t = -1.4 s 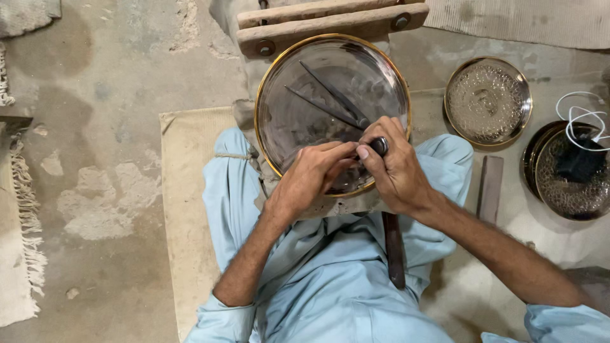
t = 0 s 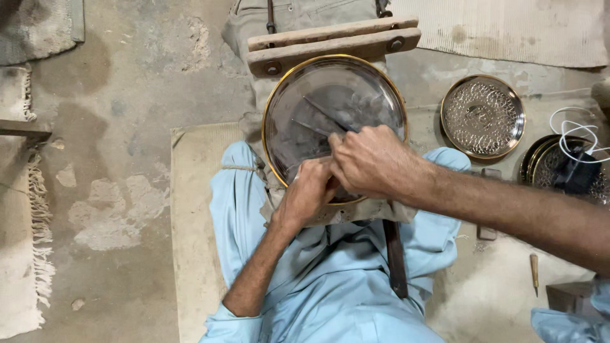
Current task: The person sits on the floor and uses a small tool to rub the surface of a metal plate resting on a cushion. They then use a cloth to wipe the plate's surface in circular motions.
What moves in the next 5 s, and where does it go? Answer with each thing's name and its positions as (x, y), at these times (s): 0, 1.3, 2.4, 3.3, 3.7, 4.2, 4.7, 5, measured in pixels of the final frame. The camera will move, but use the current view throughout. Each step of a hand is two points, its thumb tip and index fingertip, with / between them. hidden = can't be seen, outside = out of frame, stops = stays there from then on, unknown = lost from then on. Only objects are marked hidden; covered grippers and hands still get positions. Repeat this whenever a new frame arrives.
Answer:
small dark metal divider compass: hidden hidden hidden hidden hidden (488, 181) (450, 228) (450, 228)
large dark metal divider compass: (324, 119) (324, 119) (324, 119) (324, 119) (324, 119) (324, 119) (357, 135) (370, 134)
left hand: (336, 180)/(339, 171) (272, 133)/(267, 118) (273, 134)/(269, 119) (270, 133)/(265, 118) (271, 132)/(264, 116) (275, 134)/(264, 119) (335, 146)/(340, 127) (347, 136)/(346, 125)
right hand: (335, 160)/(348, 151) (348, 199)/(353, 195) (384, 173)/(384, 171) (372, 170)/(380, 172) (350, 178)/(347, 174) (461, 183)/(469, 165) (446, 203)/(444, 186) (406, 165)/(410, 114)

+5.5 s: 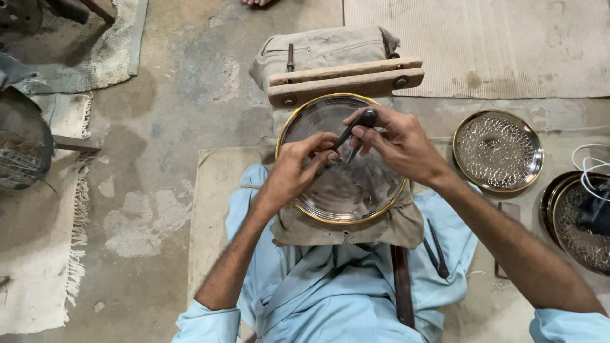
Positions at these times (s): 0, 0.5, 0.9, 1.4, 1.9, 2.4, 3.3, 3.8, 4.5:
large dark metal divider compass: (354, 133) (350, 136) (353, 135) (359, 135) (359, 135) (361, 138) (364, 138) (365, 138) (352, 133)
left hand: (332, 153)/(338, 139) (328, 151)/(332, 133) (330, 151)/(333, 134) (344, 156)/(349, 133) (345, 156)/(349, 134) (349, 158)/(353, 137) (362, 169)/(363, 114) (360, 169)/(363, 116) (356, 171)/(353, 128)
right hand: (358, 131)/(347, 124) (353, 134)/(345, 122) (352, 133)/(345, 122) (358, 133)/(355, 125) (357, 132)/(355, 123) (357, 141)/(355, 129) (358, 140)/(360, 132) (360, 139)/(361, 132) (347, 146)/(345, 128)

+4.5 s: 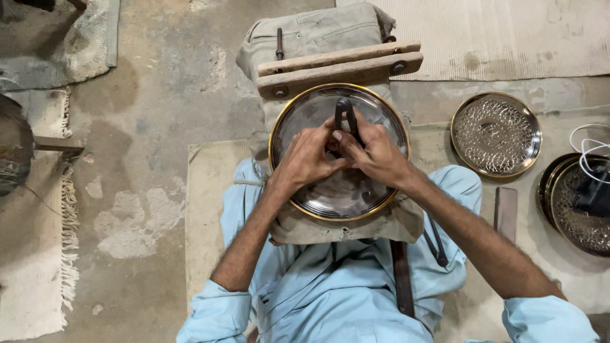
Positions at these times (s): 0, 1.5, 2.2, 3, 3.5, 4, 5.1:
large dark metal divider compass: (345, 121) (369, 276) (389, 198) (359, 110) (357, 112) (359, 117) (378, 137)
left hand: (350, 161)/(346, 116) (379, 306)/(371, 276) (346, 208)/(354, 188) (345, 144)/(345, 129) (344, 145)/(343, 132) (342, 145)/(345, 134) (344, 148)/(347, 137)
right hand: (340, 135)/(336, 116) (369, 286)/(357, 285) (374, 209)/(365, 193) (353, 95)/(351, 118) (351, 96)/(352, 119) (347, 109)/(351, 130) (359, 117)/(365, 147)

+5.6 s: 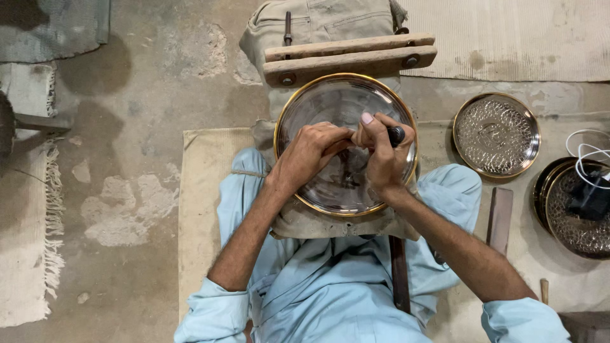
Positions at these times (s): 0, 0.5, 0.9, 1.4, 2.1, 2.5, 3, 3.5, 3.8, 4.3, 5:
large dark metal divider compass: (386, 137) (375, 125) (369, 126) (368, 122) (349, 160) (340, 153) (327, 144) (338, 142) (340, 145) (343, 151) (344, 139)
left hand: (350, 146)/(352, 136) (351, 145)/(351, 133) (350, 143)/(351, 127) (350, 142)/(353, 122) (311, 123)/(307, 113) (279, 129)/(282, 121) (280, 131)/(281, 122) stops
right hand: (369, 118)/(372, 148) (358, 110)/(360, 132) (359, 124)/(362, 111) (355, 107)/(358, 91) (359, 152)/(361, 152) (354, 174)/(364, 172) (329, 145)/(329, 138) (351, 118)/(355, 117) (327, 153)/(333, 152) (358, 168)/(376, 163) (356, 173)/(360, 168)

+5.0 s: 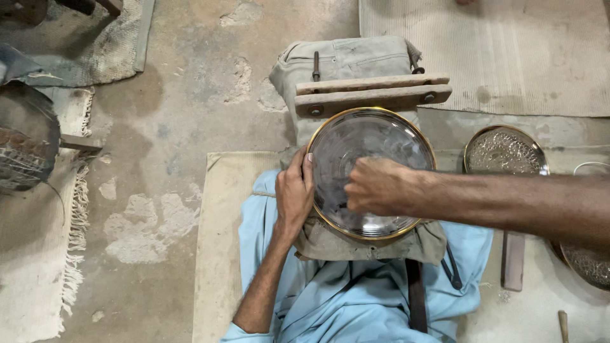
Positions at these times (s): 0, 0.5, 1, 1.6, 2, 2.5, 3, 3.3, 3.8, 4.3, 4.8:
large dark metal divider compass: (366, 163) (367, 155) (372, 164) (379, 176) (375, 175) (370, 167) hidden hidden hidden hidden (348, 184)
left hand: (308, 156)/(307, 147) (308, 155)/(308, 145) (309, 155)/(308, 146) (309, 155)/(309, 145) (307, 156)/(307, 147) (309, 156)/(305, 146) (309, 157)/(304, 147) (308, 156)/(304, 145) (304, 156)/(302, 145) (307, 157)/(301, 146) (351, 183)/(348, 172)
right hand: (376, 195)/(381, 191) (362, 141)/(360, 146) (373, 147)/(357, 148) (391, 178)/(399, 164) (385, 192)/(394, 181) (385, 148)/(382, 144) (363, 145)/(370, 131) (402, 176)/(393, 168) (387, 190)/(381, 162) (366, 146)/(373, 151) (356, 179)/(359, 165)

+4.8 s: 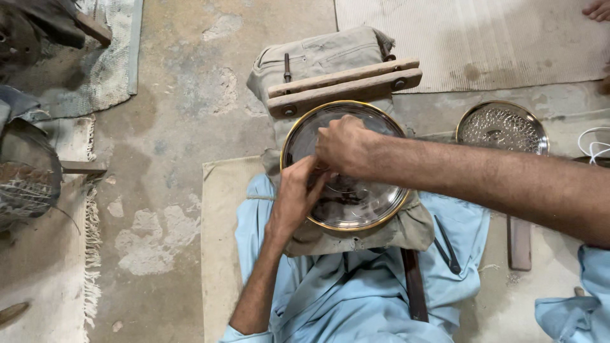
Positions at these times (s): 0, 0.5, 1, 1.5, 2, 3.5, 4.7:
large dark metal divider compass: (330, 173) (336, 141) (348, 132) (359, 135) stops
left hand: (330, 173)/(326, 162) (344, 166)/(340, 155) (346, 163)/(335, 134) (355, 163)/(350, 125) (359, 162)/(356, 132) (360, 162)/(358, 139) (354, 166)/(343, 135)
right hand: (340, 168)/(342, 153) (338, 155)/(338, 138) (338, 124)/(351, 152) (347, 117)/(365, 141) (348, 118)/(363, 142) (350, 117)/(368, 142) (346, 122)/(364, 143)

